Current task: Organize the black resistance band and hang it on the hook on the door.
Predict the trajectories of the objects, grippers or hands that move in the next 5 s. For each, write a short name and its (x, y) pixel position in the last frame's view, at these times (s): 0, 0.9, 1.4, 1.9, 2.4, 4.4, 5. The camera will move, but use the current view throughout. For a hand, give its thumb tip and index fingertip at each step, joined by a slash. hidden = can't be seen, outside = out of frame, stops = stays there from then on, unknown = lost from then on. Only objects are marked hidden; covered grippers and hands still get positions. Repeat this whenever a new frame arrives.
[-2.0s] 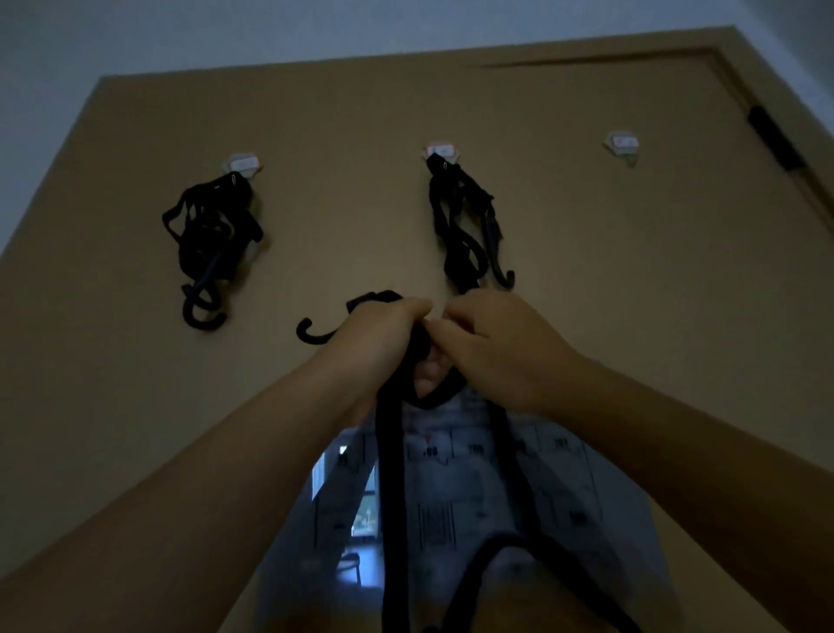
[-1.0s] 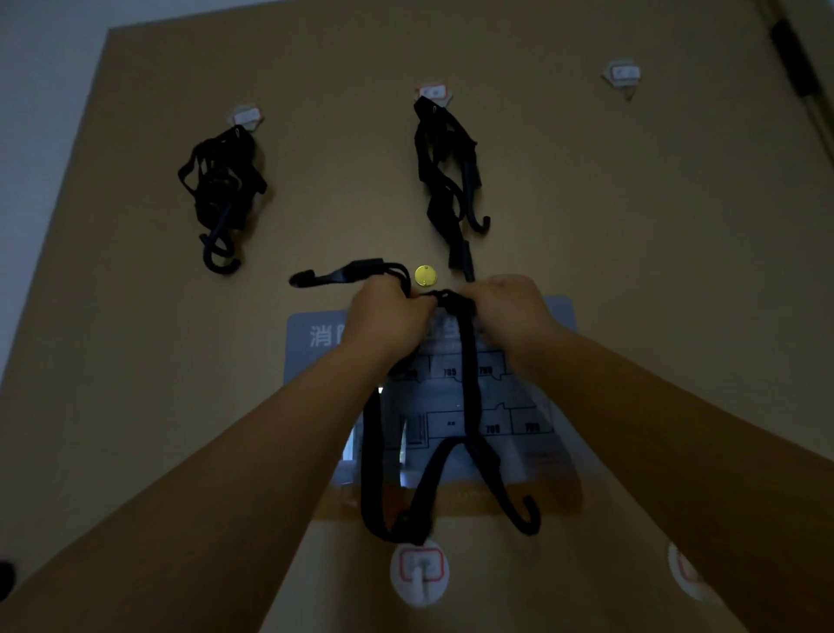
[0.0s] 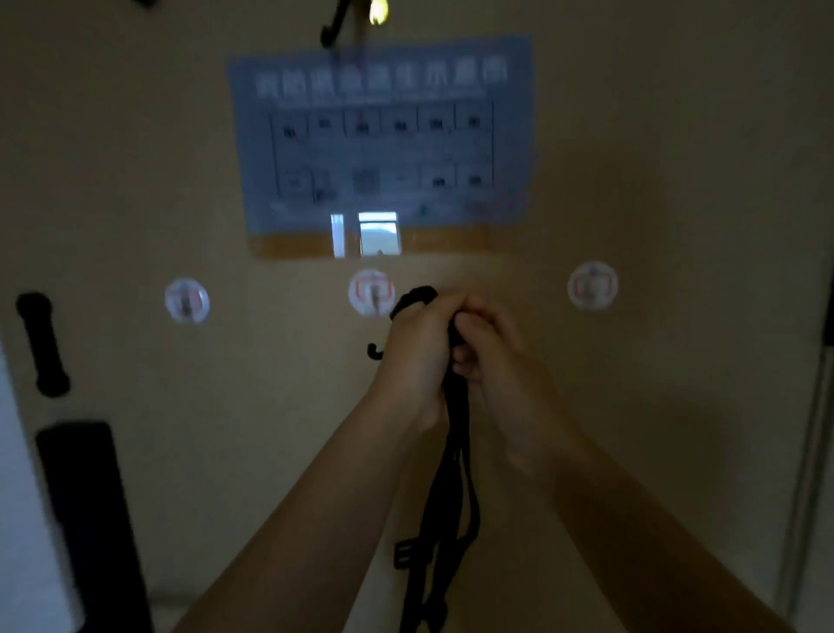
black resistance band with hooks: (455, 398) outside outside (536, 470) (533, 337) outside outside
left hand: (469, 290)/(492, 309) outside (544, 593)/(550, 621) (538, 440)/(555, 467) (529, 343)/(525, 360) outside outside
right hand: (453, 308)/(440, 304) outside (555, 564)/(537, 551) (529, 433)/(533, 445) (527, 317)/(532, 335) outside outside

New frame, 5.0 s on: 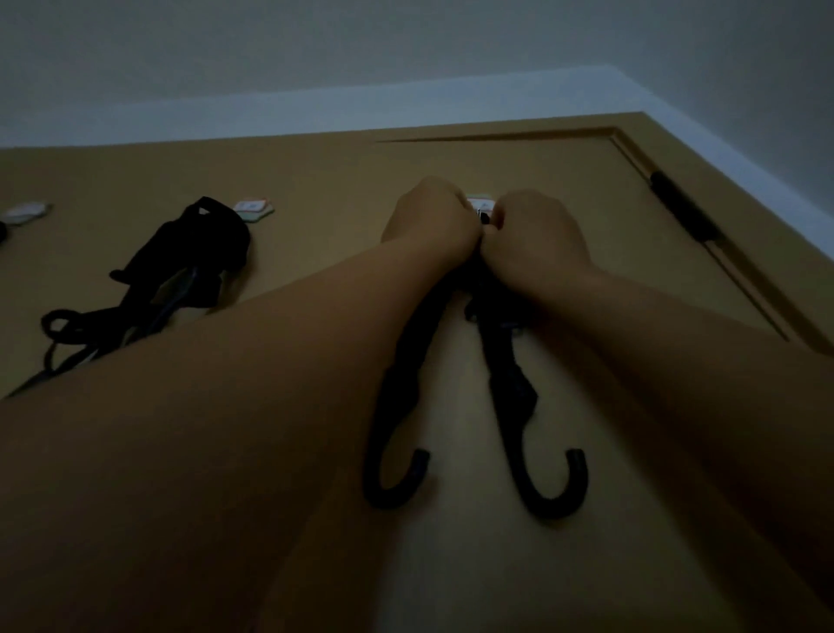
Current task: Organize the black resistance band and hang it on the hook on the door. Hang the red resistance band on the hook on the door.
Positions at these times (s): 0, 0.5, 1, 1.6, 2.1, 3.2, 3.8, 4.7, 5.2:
black resistance band with hooks: (480, 281) (473, 304) hidden hidden hidden hidden hidden hidden hidden
left hand: (468, 216)/(477, 216) (440, 237)/(448, 269) unknown
right hand: (490, 220)/(490, 243) (471, 231)/(485, 248) unknown

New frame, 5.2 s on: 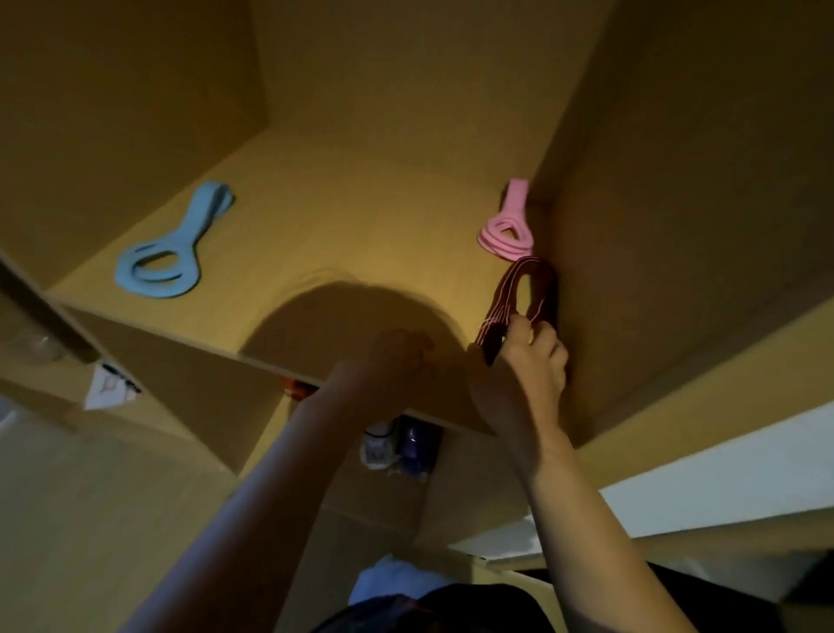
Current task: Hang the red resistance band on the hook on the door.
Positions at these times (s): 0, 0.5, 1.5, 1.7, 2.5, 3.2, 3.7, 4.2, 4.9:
red striped resistance band: (519, 300) (505, 299) (508, 454) (532, 614) hidden hidden hidden hidden hidden
left hand: (433, 353)/(434, 330) (461, 320)/(459, 314) (492, 488)/(498, 481) outside unknown
right hand: (475, 349)/(516, 313) (482, 310)/(527, 317) (459, 508)/(474, 517) (450, 616)/outside unknown

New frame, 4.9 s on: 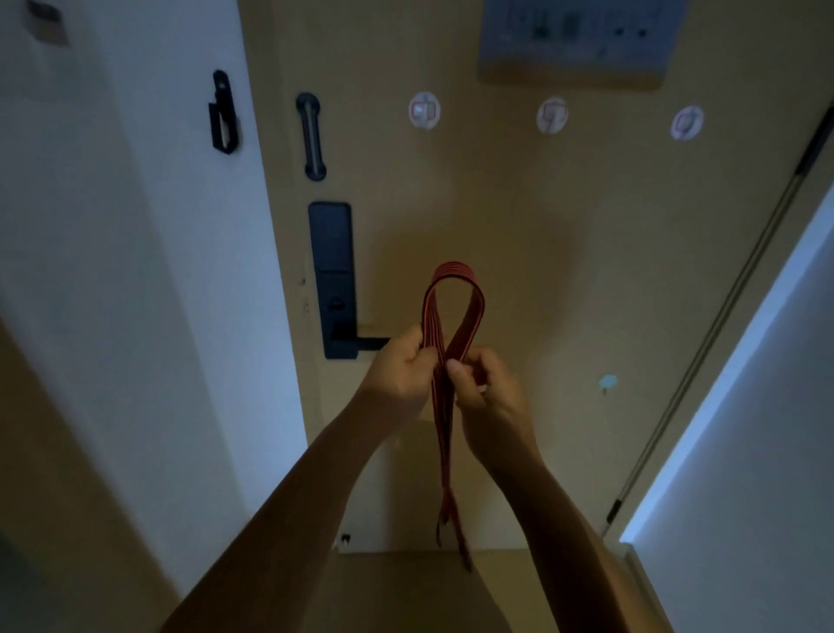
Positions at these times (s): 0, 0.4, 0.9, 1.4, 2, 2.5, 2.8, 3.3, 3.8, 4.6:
red striped resistance band: (446, 359) (433, 265) (450, 183) (449, 165) (450, 164) (429, 195) (410, 203) (416, 199) (416, 199) hidden
left hand: (439, 340)/(458, 344) (416, 226)/(427, 235) (411, 115)/(411, 90) (410, 114)/(416, 130) (408, 109)/(411, 123) (415, 159)/(425, 177) (404, 187)/(415, 195) (379, 264)/(382, 260) (283, 425)/(280, 420) unknown
right hand: (449, 358)/(445, 373) (441, 235)/(429, 238) (457, 126)/(450, 134) (457, 135)/(448, 147) (460, 144)/(460, 153) (436, 162)/(445, 178) (420, 186)/(423, 199) (389, 274)/(396, 287) (295, 420)/(293, 426) unknown

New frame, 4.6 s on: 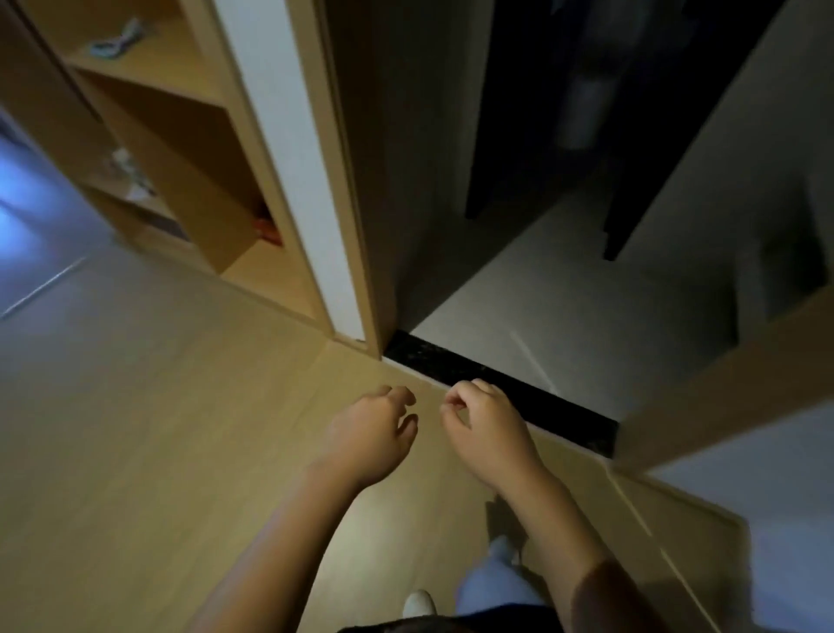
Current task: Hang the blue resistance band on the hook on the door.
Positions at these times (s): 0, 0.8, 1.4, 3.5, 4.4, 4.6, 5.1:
light blue resistance band: (116, 40) (116, 40) (116, 40) (136, 44) outside (102, 0) (92, 117)
light blue resistance band: (116, 42) (116, 42) (116, 42) (134, 45) outside (102, 2) (92, 122)
left hand: (418, 405)/(416, 386) (283, 242)/(279, 243) (152, 189)/(152, 192) (143, 19)/outside outside outside (120, 107)/(96, 114)
right hand: (445, 393)/(442, 392) (296, 221)/(293, 222) (178, 172)/(181, 175) (131, 25)/(139, 28) outside (101, 4)/(100, 0) (100, 112)/(83, 106)

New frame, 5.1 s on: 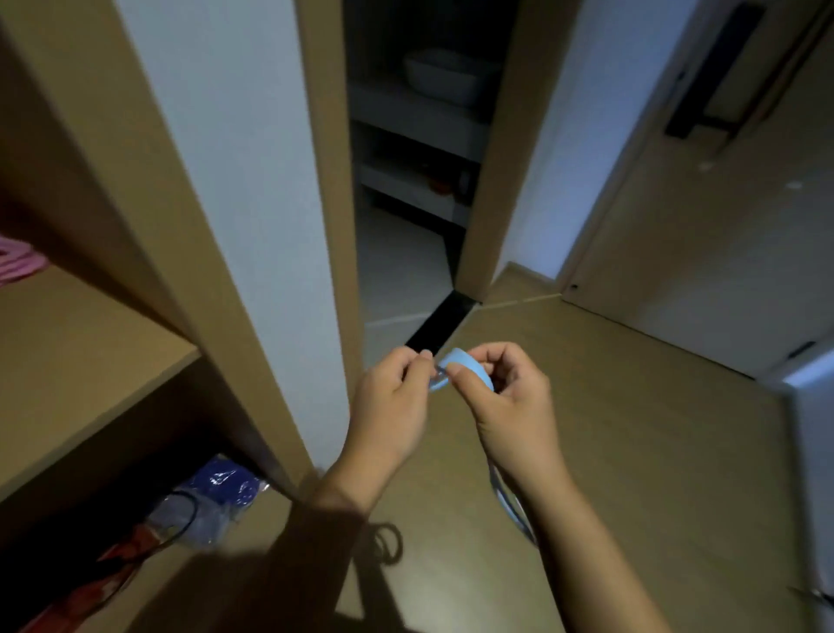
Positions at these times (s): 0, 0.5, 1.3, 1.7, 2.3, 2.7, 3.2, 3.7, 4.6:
light blue resistance band: (464, 368) (618, 326) (661, 229) (749, 209) (801, 171) (818, 132) outside outside outside
light blue resistance band: (467, 373) (638, 318) (699, 201) (806, 173) outside outside outside outside outside
left hand: (429, 344)/(440, 377) (611, 328)/(626, 335) (670, 235)/(666, 238) (742, 215)/(744, 207) (803, 156)/(808, 152) (819, 114)/(825, 112) outside outside outside
right hand: (445, 364)/(459, 367) (604, 343)/(617, 335) (667, 241)/(670, 244) (768, 206)/(768, 210) (825, 165)/(824, 170) outside/(833, 132) outside outside outside

